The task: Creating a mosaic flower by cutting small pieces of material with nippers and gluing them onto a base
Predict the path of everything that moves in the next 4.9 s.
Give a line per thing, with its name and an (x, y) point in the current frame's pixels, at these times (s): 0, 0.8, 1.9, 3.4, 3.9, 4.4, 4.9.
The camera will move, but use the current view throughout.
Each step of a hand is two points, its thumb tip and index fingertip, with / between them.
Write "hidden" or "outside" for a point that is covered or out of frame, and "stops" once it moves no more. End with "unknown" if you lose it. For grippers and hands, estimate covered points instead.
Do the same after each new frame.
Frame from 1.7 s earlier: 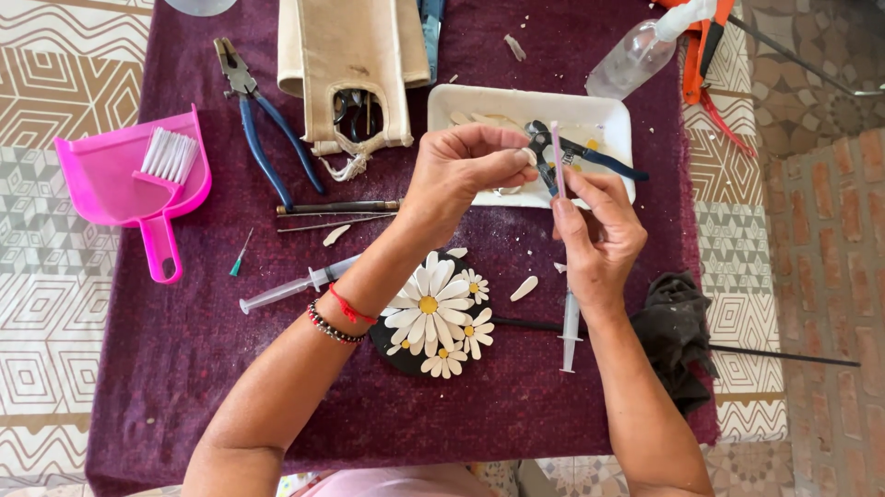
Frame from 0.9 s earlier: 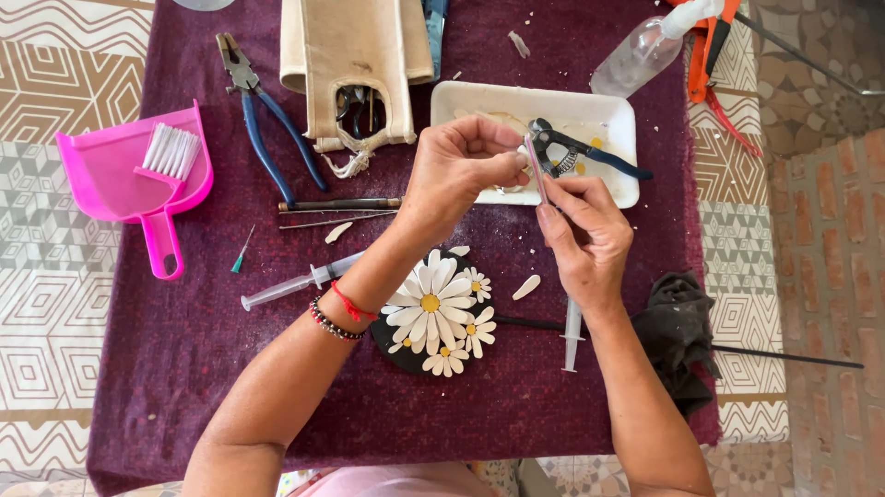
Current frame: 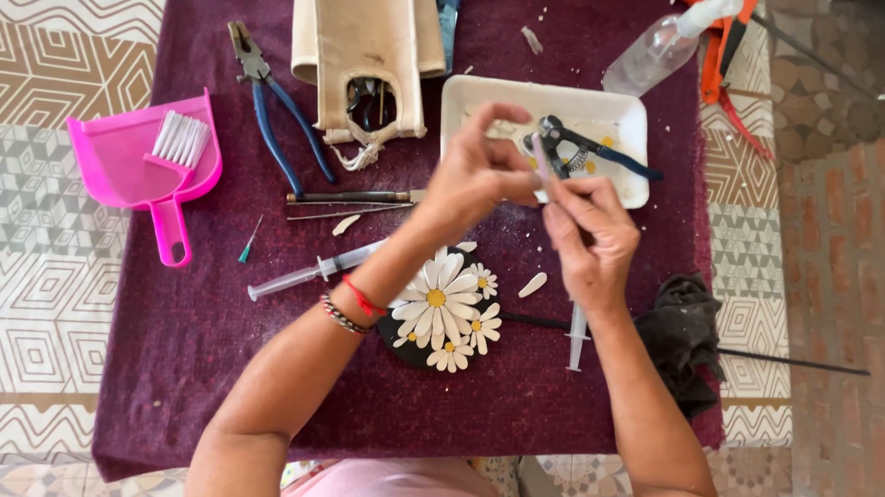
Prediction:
pink-edged nail file: (543, 168) (545, 167) (584, 167) (577, 161) (560, 156) (540, 162) (538, 165)
small white petal piece: hidden hidden (530, 135) (542, 148) (540, 154) hidden hidden
left hand: (536, 186)/(532, 127) (535, 171)/(519, 111) (532, 144)/(533, 122) (548, 148)/(548, 136) (539, 166)/(514, 111) (528, 184)/(514, 115) (521, 172)/(505, 104)
right hand: (547, 203)/(547, 180) (551, 206)/(544, 190) (581, 194)/(591, 169) (576, 195)/(585, 166) (571, 193)/(572, 166) (552, 198)/(547, 175) (551, 197)/(545, 178)

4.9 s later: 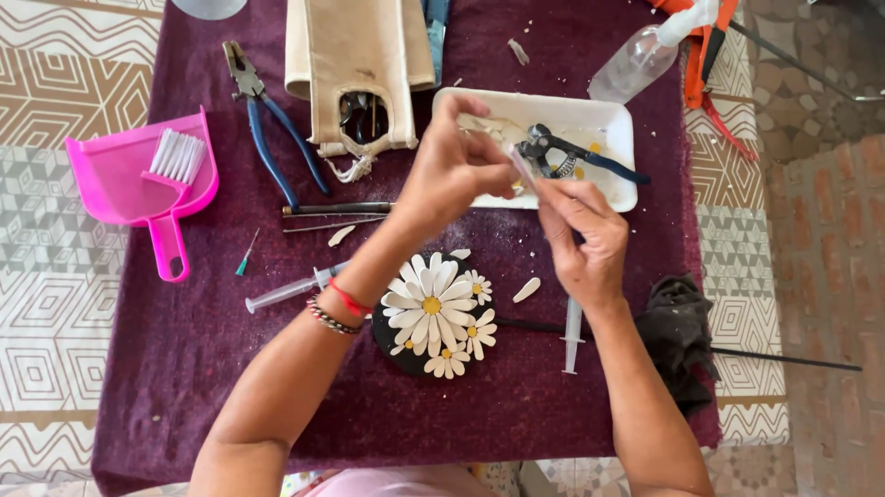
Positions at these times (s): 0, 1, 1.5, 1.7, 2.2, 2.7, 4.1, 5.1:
pink-edged nail file: (526, 171) (522, 167) (522, 169) (529, 166) (559, 155) (542, 167) (530, 166) (560, 162)
left hand: (509, 178)/(491, 113) (520, 194)/(507, 131) (504, 173)/(482, 98) (526, 195)/(511, 125) (505, 145)/(467, 90) (519, 153)/(484, 102) (519, 185)/(502, 115) (514, 149)/(473, 103)
right hand: (539, 202)/(532, 183) (536, 199)/(530, 178) (533, 202)/(527, 181) (539, 197)/(535, 176) (569, 193)/(564, 172) (561, 193)/(557, 171) (548, 194)/(540, 172) (573, 191)/(570, 168)

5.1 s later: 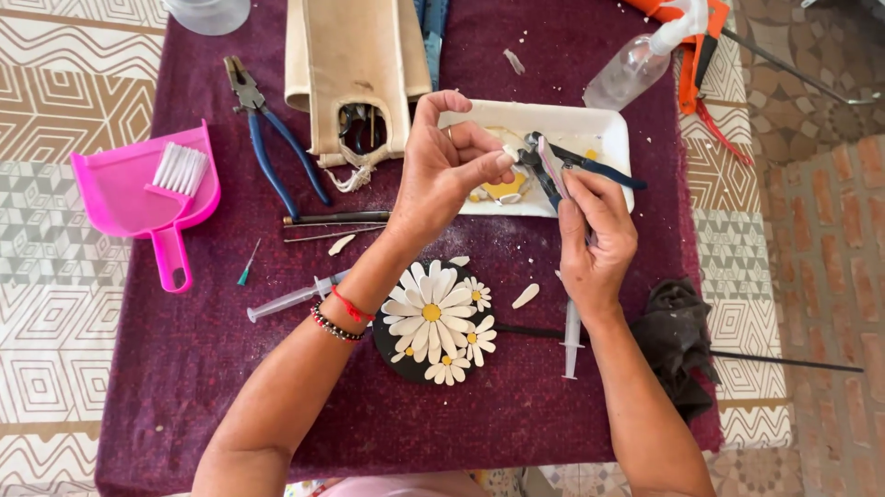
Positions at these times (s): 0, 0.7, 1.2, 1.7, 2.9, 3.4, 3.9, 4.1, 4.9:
pink-edged nail file: (555, 171) (572, 194) (575, 186) (600, 189) (572, 165) (548, 172) (540, 177) (542, 175) (583, 186)
small white petal piece: (510, 155) (509, 150) (507, 150) (499, 142) (534, 169) (527, 165) (518, 166) (520, 168) (529, 177)
left hand: (509, 160)/(468, 116) (513, 156)/(511, 136) (510, 154)/(510, 139) (503, 152)/(505, 130) (539, 179)/(533, 153) (533, 169)/(526, 152) (522, 173)/(478, 119) (528, 179)/(491, 123) (528, 185)/(511, 132)
right hand: (569, 200)/(565, 177) (583, 197)/(571, 167) (581, 194)/(583, 154) (599, 199)/(616, 183) (579, 195)/(579, 158) (565, 193)/(561, 168) (555, 197)/(549, 177) (559, 196)/(549, 176) (570, 205)/(594, 154)

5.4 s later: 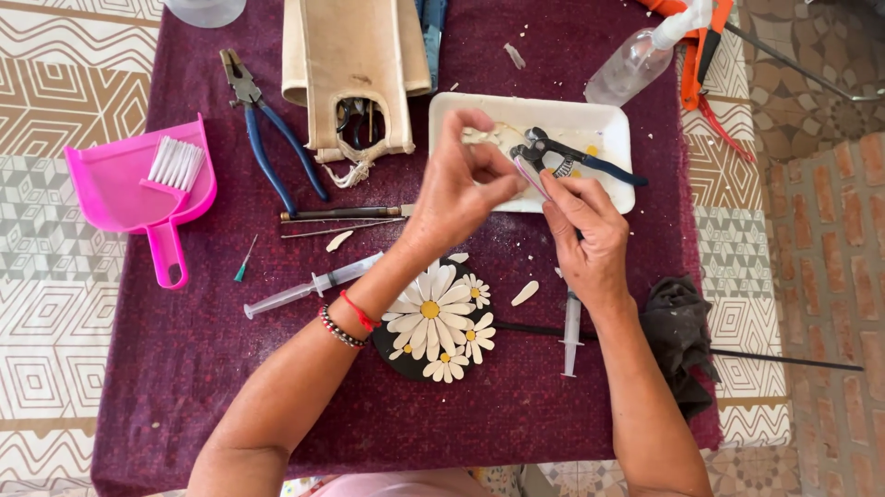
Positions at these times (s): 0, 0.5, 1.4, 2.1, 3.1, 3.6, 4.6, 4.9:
pink-edged nail file: (534, 179) (531, 183) (532, 184) (529, 189) (529, 183) (566, 167) (536, 178) (534, 181)
left hand: (524, 184)/(496, 127) (519, 185)/(491, 128) (518, 185)/(493, 123) (525, 200)/(504, 138) (525, 199)/(506, 138) (536, 178)/(536, 160) (534, 187)/(527, 177) (528, 191)/(525, 179)
right hand: (546, 202)/(541, 171) (545, 203)/(538, 174) (544, 205)/(533, 177) (542, 207)/(530, 184) (545, 205)/(533, 180) (576, 189)/(568, 160) (552, 198)/(542, 175) (551, 199)/(540, 177)

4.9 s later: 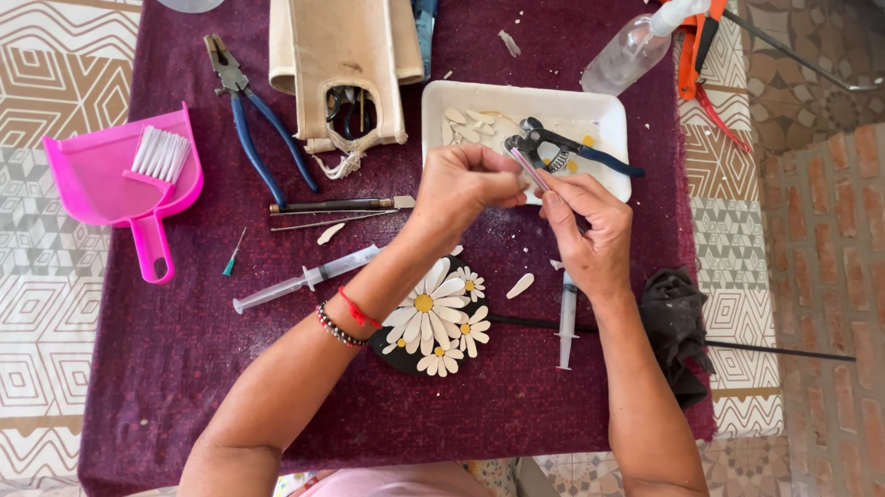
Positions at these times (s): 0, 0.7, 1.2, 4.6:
pink-edged nail file: (531, 171) (527, 172) (551, 160) hidden
small white petal piece: hidden (503, 153) (525, 157) (386, 350)
left hand: (525, 182)/(522, 170) (510, 158)/(503, 148) (530, 160)/(520, 150) (371, 368)/(368, 358)
right hand: (548, 190)/(537, 167) (547, 193)/(537, 174) (564, 183)/(557, 159) (576, 189)/(585, 199)

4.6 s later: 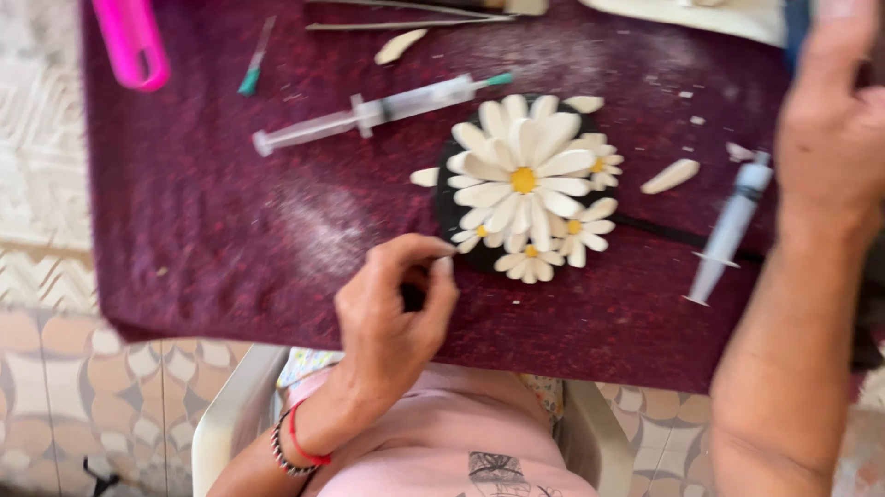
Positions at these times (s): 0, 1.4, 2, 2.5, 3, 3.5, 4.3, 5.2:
pink-edged nail file: hidden (732, 56) (726, 90) stops
elongated white tile shard: (400, 46) hidden hidden outside outside outside outside outside
left hand: (441, 261)/(440, 248) outside outside (534, 24)/outside outside outside outside outside
right hand: (851, 16)/(838, 44) (672, 80)/(747, 19) (764, 56)/outside (856, 107)/(860, 117) (798, 95)/outside (827, 44)/outside (757, 112)/(695, 45) (738, 160)/(701, 116)

